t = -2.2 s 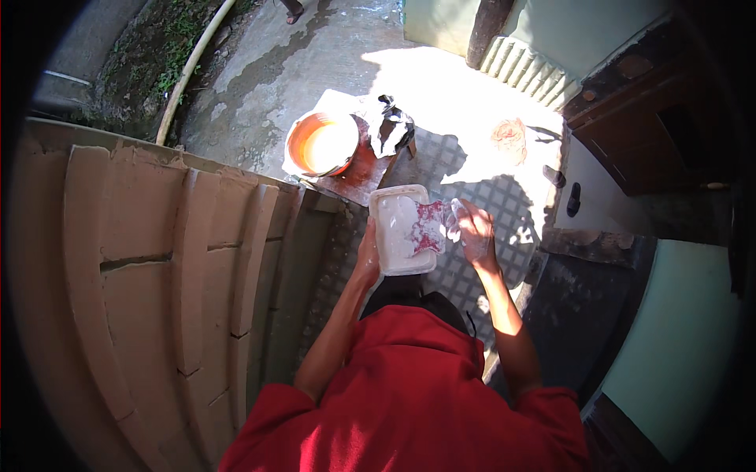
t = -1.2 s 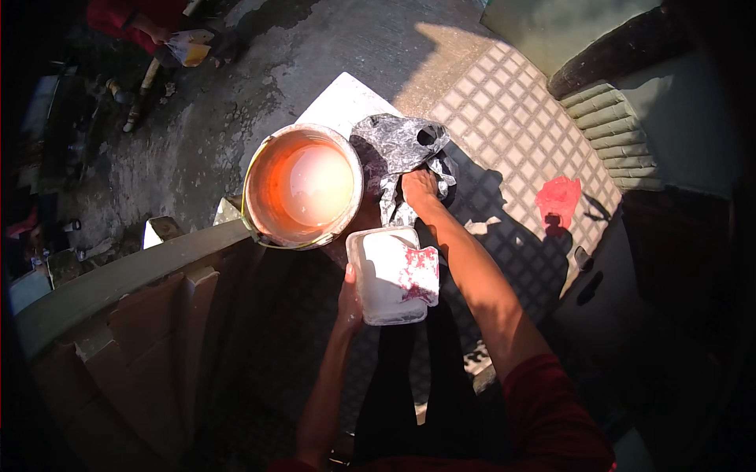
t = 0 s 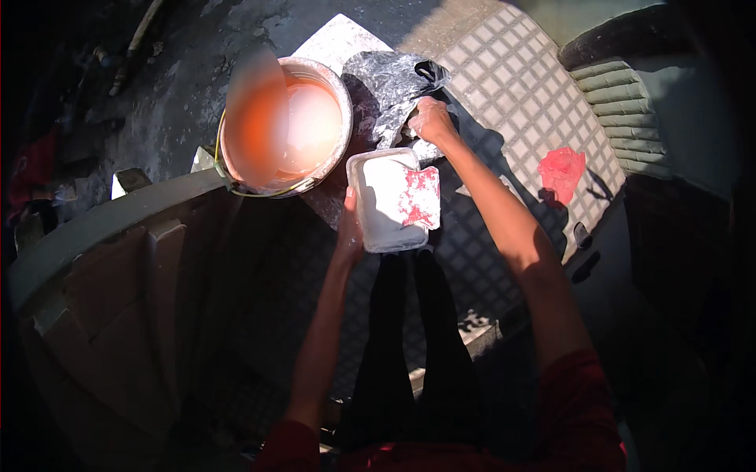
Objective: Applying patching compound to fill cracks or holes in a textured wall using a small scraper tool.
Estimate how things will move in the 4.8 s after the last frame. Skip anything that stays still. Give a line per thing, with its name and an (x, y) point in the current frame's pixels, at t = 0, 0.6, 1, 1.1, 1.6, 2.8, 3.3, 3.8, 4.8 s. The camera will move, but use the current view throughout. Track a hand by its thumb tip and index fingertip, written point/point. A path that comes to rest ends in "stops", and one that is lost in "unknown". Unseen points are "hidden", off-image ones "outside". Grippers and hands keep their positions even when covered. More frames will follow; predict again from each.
white rectangular plastic tub: (387, 201) (397, 184) (407, 177) (412, 179) (398, 227) (229, 426) (228, 444) (219, 449) (217, 455)
red plastic scraper: (421, 197) (430, 180) (442, 191) (449, 198) (450, 219) (210, 463) (216, 468) (204, 463) (212, 471)
black powder-dusted plastic bag: (396, 100) (403, 87) (403, 87) (403, 87) (403, 87) (403, 87) hidden hidden hidden
left hand: (347, 188)/(370, 184) (359, 173)/(383, 168) (360, 167)/(387, 160) (362, 169)/(390, 162) (333, 225)/(373, 203) (235, 441)/(234, 420) (236, 459)/(232, 440) (229, 462)/(224, 448) (224, 464)/(220, 453)
right hand: (410, 120)/(417, 114) (424, 110)/(434, 98) (403, 153)/(401, 135) (401, 164)/(393, 144) (379, 259)/(351, 231) (212, 463)/(194, 459) (215, 469)/(214, 465) (204, 463)/(203, 462) (212, 471)/(211, 470)

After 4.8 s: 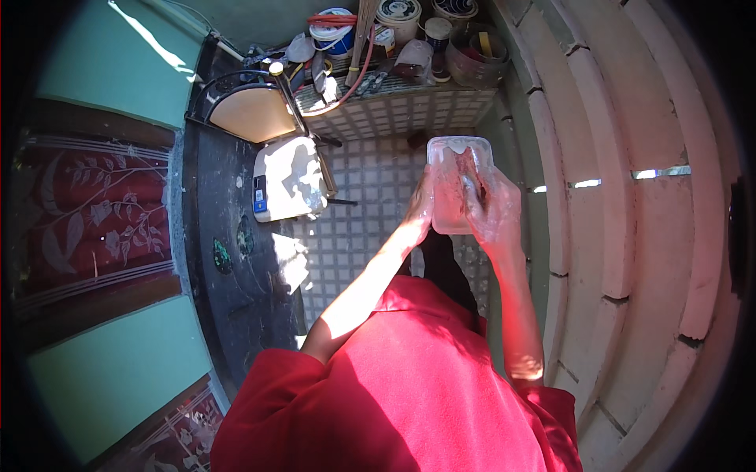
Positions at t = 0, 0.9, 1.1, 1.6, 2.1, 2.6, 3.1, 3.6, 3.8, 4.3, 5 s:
white rectangular plastic tub: (458, 185) (482, 98) (484, 94) (485, 67) (482, 62) (491, 60) (502, 59) (510, 58) stops
red plastic scraper: (467, 179) (487, 79) (506, 64) (496, 50) (487, 32) (490, 30) (490, 35) (500, 35) (507, 31) (520, 33) (514, 34)
left hand: (426, 166)/(445, 169) (451, 83)/(465, 90) (454, 77)/(465, 84) (459, 47)/(466, 59) (458, 38)/(470, 55) (465, 35)/(476, 52) (477, 37)/(488, 52) (485, 34)/(496, 51) stops
right hand: (468, 185)/(469, 171) (490, 86)/(487, 74) (508, 72)/(504, 58) (497, 51)/(495, 45) (487, 34)/(488, 30) (493, 34)/(493, 26) (486, 42)/(489, 32) (502, 39)/(503, 29) (507, 35)/(508, 31) (519, 38)/(522, 30) (515, 38)/(517, 31)

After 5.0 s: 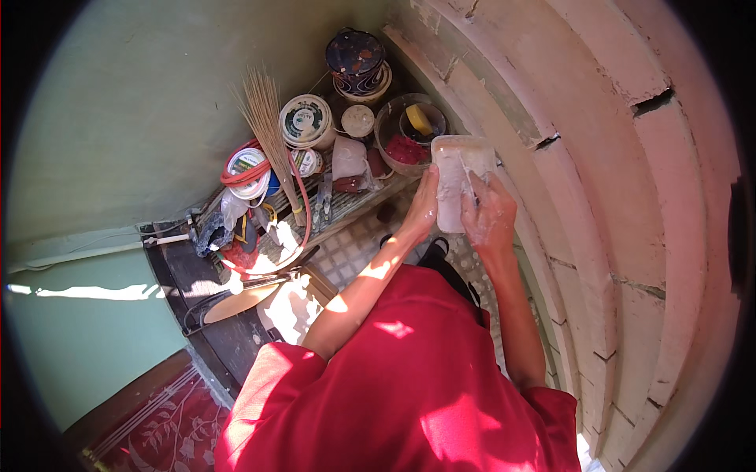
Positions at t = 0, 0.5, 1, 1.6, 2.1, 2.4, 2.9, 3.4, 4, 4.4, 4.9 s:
red plastic scraper: (468, 184) (481, 177) (477, 174) (456, 180) (441, 182) (454, 174) (455, 182) (461, 175) (463, 170) (479, 171) (455, 176)
left hand: (428, 167)/(442, 166) (422, 165)/(439, 165) (421, 160)/(437, 161) (415, 157)/(434, 159) (417, 158)/(437, 164) (416, 158)/(435, 161) (419, 161)/(436, 161) (417, 159)/(433, 161) (424, 154)/(442, 156) stops
right hand: (471, 192)/(470, 172) (479, 188)/(480, 169) (482, 182)/(480, 172) (464, 186)/(462, 174) (445, 191)/(444, 172) (462, 183)/(460, 171) (458, 190)/(457, 172) (463, 181)/(462, 164) (474, 176)/(473, 168) (482, 181)/(482, 167) (462, 185)/(461, 175)

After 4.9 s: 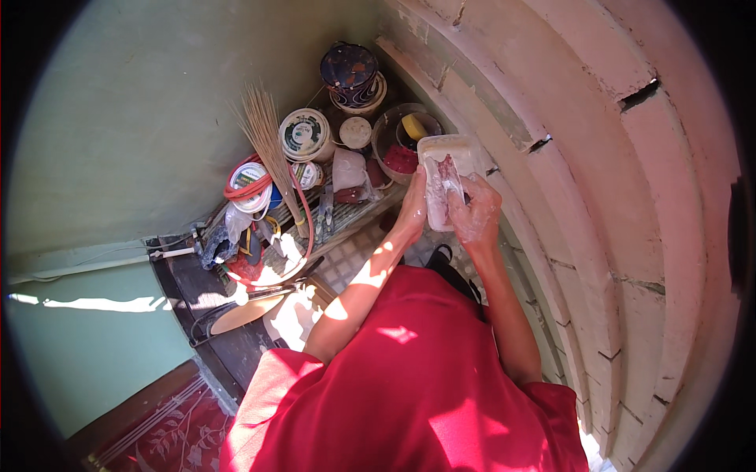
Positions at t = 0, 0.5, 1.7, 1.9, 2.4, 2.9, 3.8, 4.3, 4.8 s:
red plastic scraper: (448, 183) (461, 183) (467, 175) (448, 171) (475, 179) (479, 187) (472, 178) (460, 178) (489, 166)
right hand: (455, 192)/(454, 182) (463, 193)/(463, 176) (468, 189)/(470, 164) (443, 193)/(447, 175) (479, 184)/(477, 176) (490, 191)/(490, 181) (472, 184)/(472, 170) (468, 185)/(466, 174) (502, 170)/(493, 159)

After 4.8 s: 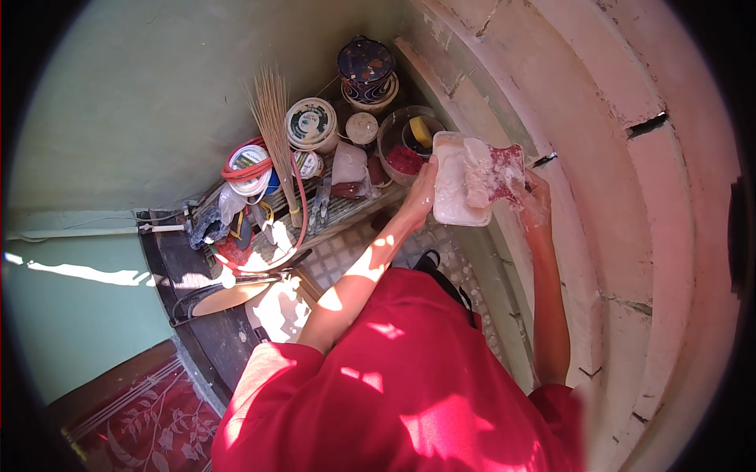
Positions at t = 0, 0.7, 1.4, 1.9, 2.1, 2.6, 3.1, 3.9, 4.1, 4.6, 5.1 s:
white rectangular plastic tub: (462, 182) (464, 178) (465, 173) (457, 166) (448, 173) hidden hidden (419, 200) (420, 200) (418, 203) (416, 206)
red plastic scraper: (496, 175) (502, 169) (499, 158) (528, 103) (531, 49) (509, 40) (527, 59) (535, 71) (511, 44) (538, 80) (543, 74)
right hand: (508, 180)/(500, 169) (517, 173)/(510, 162) (514, 167)/(509, 157) (546, 117)/(540, 99) (549, 72)/(544, 47) (519, 56)/(502, 41) (530, 86)/(527, 77) (536, 90)/(537, 88) (516, 66)/(513, 62) (535, 100)/(533, 94) (547, 105)/(543, 98)

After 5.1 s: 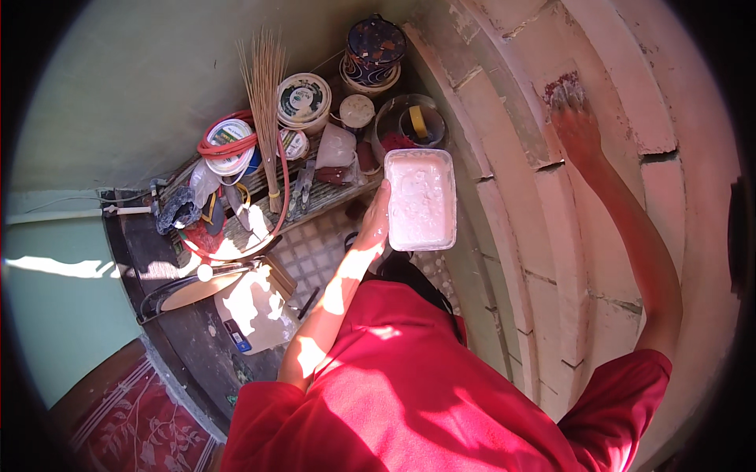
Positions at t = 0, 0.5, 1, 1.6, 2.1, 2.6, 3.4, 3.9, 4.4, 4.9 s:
white rectangular plastic tub: (421, 199) (430, 203) (419, 210) (425, 207) (422, 208) (427, 212) (421, 217) (424, 214) (430, 212) (416, 209)
red plastic scraper: (561, 87) (553, 62) (547, 66) (567, 98) (558, 72) (557, 43) (558, 73) (534, 47) (574, 128) (535, 53)
left hand: (383, 182)/(397, 182) (394, 182)/(402, 188) (388, 190)/(396, 196) (397, 183)/(402, 191) (394, 186)/(400, 193) (395, 192)/(406, 195) (389, 194)/(399, 199) (390, 193)/(399, 197) (397, 188)/(406, 195) (383, 191)/(391, 196)
right hand: (560, 116)/(557, 109) (547, 89)/(545, 83) (540, 100)/(541, 95) (551, 124)/(552, 125) (545, 100)/(544, 103) (548, 70)/(548, 70) (548, 99)/(548, 102) (525, 76)/(526, 76) (562, 151)/(561, 151) (534, 70)/(542, 54)

